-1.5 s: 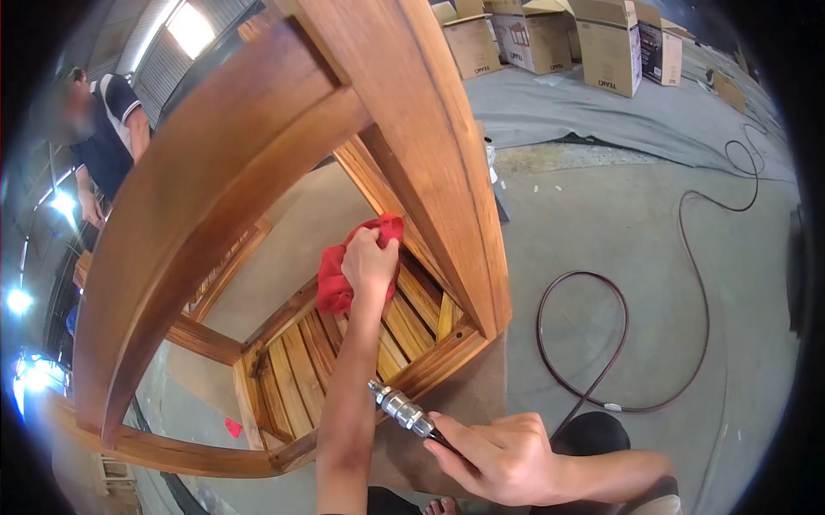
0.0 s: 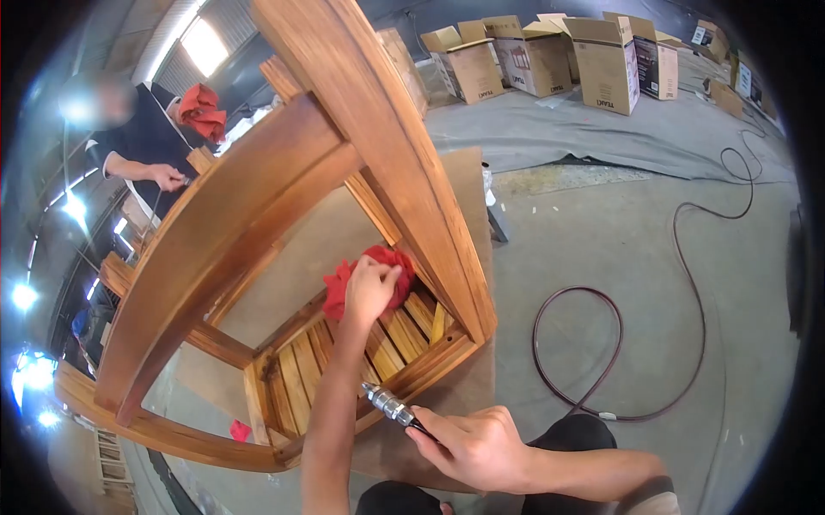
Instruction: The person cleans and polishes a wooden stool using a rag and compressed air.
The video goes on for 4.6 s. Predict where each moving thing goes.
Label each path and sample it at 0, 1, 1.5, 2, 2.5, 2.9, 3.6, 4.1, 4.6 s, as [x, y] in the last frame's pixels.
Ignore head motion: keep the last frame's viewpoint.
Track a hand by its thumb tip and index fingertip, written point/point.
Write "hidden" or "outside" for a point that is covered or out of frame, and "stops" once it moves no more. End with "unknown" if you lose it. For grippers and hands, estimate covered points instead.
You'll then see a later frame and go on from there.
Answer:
red rag: [366, 283] [355, 283] [355, 293] [354, 294] [329, 326] [301, 371] stops
air nozzle with hose: [392, 407] [414, 375] [409, 392] [430, 373] [383, 380] [333, 305] [307, 309] [311, 311] hidden
left hand: [398, 271]/[392, 276] [395, 252]/[389, 254] [397, 276]/[394, 278] [387, 246]/[383, 248] [322, 308]/[319, 310] [275, 348]/[275, 358] [282, 350]/[272, 356] [281, 342]/[269, 349] [307, 329]/[301, 321]
right hand: [416, 435]/[419, 413] [436, 406]/[439, 384] [434, 420]/[433, 399] [453, 397]/[455, 380] [405, 403]/[407, 391] [344, 313]/[363, 317] [312, 298]/[327, 287] [313, 308]/[323, 302] [268, 264]/[282, 267]

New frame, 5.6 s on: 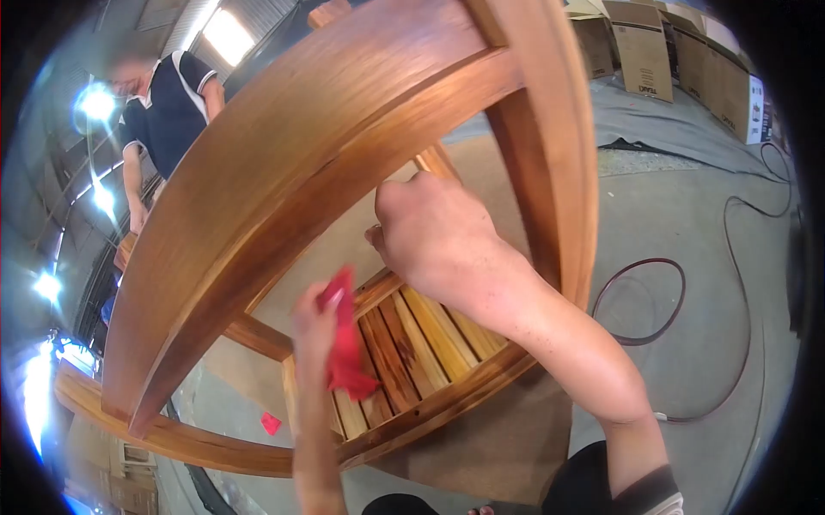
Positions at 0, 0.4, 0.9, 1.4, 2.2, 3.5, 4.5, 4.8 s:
red rag: [343, 337] [349, 324] [365, 301] [394, 283] [396, 293] [409, 307] [306, 374] [304, 378]
air nozzle with hose: hidden [352, 268] [392, 256] [427, 245] hidden [301, 357] [287, 310] [310, 337]
left hand: [343, 295]/[336, 284] [356, 288]/[347, 285] [408, 252]/[403, 251] [432, 235]/[424, 222] [470, 240]/[463, 224] [458, 300]/[454, 300] [333, 357]/[327, 357] [326, 350]/[323, 351]
right hand: [400, 224]/[396, 224] [368, 264]/[383, 256] [366, 239]/[359, 213] [443, 231]/[464, 223] [421, 199]/[419, 194] [303, 358]/[316, 349] [291, 315]/[317, 288] [319, 331]/[340, 313]

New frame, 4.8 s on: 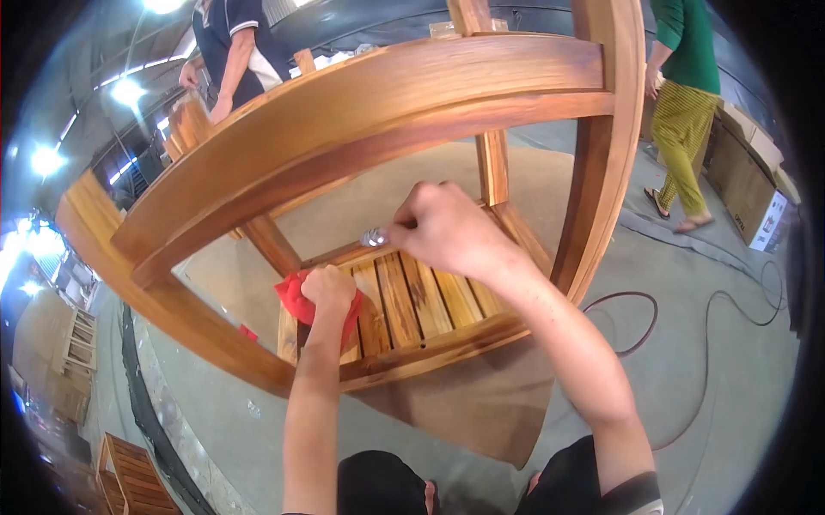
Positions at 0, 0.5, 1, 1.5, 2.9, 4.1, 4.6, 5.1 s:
red rag: [307, 299] [344, 288] [415, 263] [420, 264] [411, 263] [410, 261] [415, 262] [331, 295]
air nozzle with hose: [375, 237] [447, 212] [380, 216] [322, 262] [313, 280] [313, 283] [314, 276] [318, 221]
left hand: [339, 277]/[333, 279] [403, 248]/[389, 251] [473, 231]/[466, 232] [442, 264]/[431, 273] [437, 268]/[428, 267] [437, 267]/[429, 265] [438, 268]/[425, 267] [322, 268]/[314, 265]
right hand: [389, 232]/[407, 226] [467, 212]/[474, 211] [392, 219]/[411, 212] [327, 263]/[342, 265] [320, 275]/[336, 282] [319, 278]/[336, 284] [317, 275]/[335, 270] [330, 223]/[344, 226]

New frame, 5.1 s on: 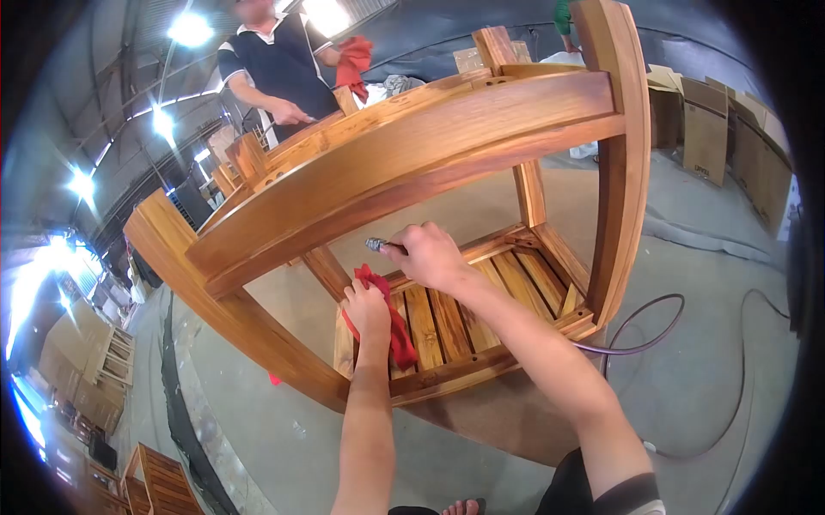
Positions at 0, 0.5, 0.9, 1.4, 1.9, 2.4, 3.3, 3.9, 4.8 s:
red rag: [384, 317] [383, 343] [392, 345] [418, 320] [480, 290] [429, 308] [412, 317] [454, 298] [409, 310]
air nozzle with hose: [376, 245] [462, 260] [451, 267] [504, 222] [454, 245] [420, 258] [471, 203] [352, 287] [436, 231]
left hand: [376, 291]/[368, 288] [375, 308]/[367, 308] [384, 313]/[373, 316] [406, 278]/[395, 281] [508, 250]/[499, 247] [422, 276]/[420, 277] [403, 273]/[392, 282] [498, 267]/[490, 263] [429, 275]/[428, 277]
right hand: [388, 247]/[400, 250] [464, 255]/[479, 255] [454, 262]/[465, 268] [521, 226]/[524, 230] [474, 251]/[484, 252] [438, 256]/[442, 254] [475, 204]/[495, 205] [360, 276]/[373, 284] [442, 235]/[454, 228]

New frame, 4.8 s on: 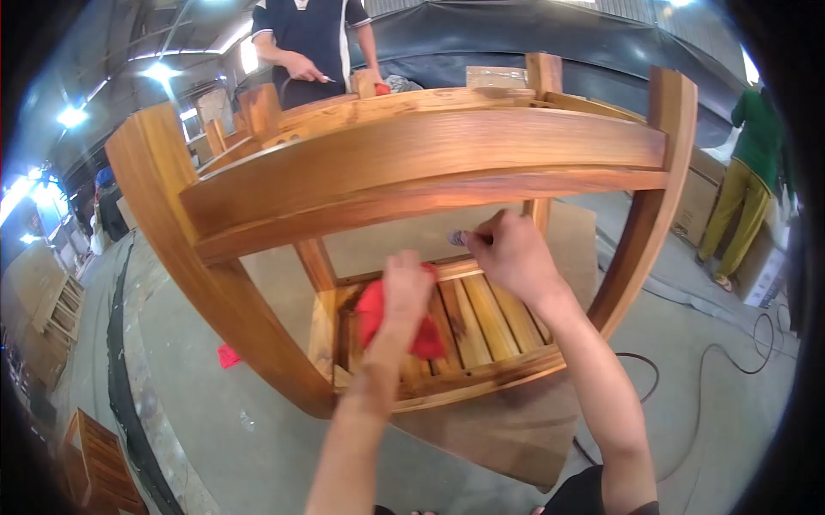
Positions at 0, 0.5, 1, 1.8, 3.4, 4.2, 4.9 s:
red rag: [394, 314] [374, 323] [415, 302] [509, 320] hidden [375, 332] [522, 322]
air nozzle with hose: [459, 238] [520, 246] [588, 215] [555, 233] hidden [526, 242] [578, 227]
left hand: [422, 281]/[420, 283] [364, 288]/[350, 290] [475, 255]/[463, 262] [558, 306]/[547, 311] unknown
right hand: [466, 243]/[476, 238] [552, 246]/[544, 246] [611, 224]/[598, 229] [587, 243]/[581, 244] unknown

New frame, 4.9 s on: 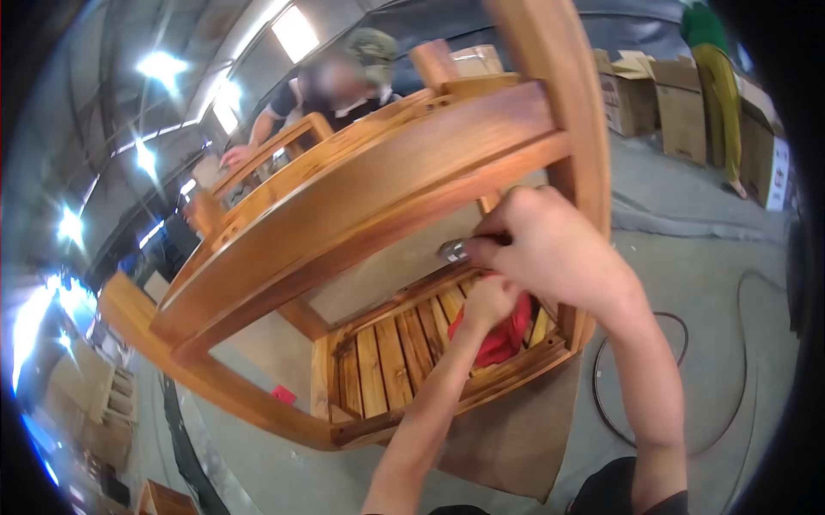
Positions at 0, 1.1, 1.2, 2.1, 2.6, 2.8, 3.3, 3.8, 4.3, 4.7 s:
red rag: [500, 327] [384, 356] [384, 357] [386, 351] [438, 301] [477, 283] [482, 281] [475, 293] [472, 291] [486, 295]
air nozzle with hose: [454, 250] [465, 267] [490, 245] [475, 244] [463, 244] [471, 281] [492, 267] [490, 250] [444, 268] [423, 292]
left hand: [520, 286]/[513, 290] [395, 315]/[391, 316] [394, 317]/[389, 318] [393, 310]/[390, 312] [418, 255]/[417, 262] [487, 240]/[480, 243] [495, 259]/[490, 259] [451, 275]/[442, 275] [455, 251]/[451, 242] [490, 257]/[483, 245]
right hand: [481, 253]/[482, 240] [485, 248]/[497, 244] [494, 236]/[505, 236] [473, 236]/[480, 235] [476, 246]/[480, 245] [497, 282]/[496, 274] [518, 265]/[512, 249] [496, 251]/[500, 244] [455, 268]/[461, 259] [439, 295]/[444, 281]

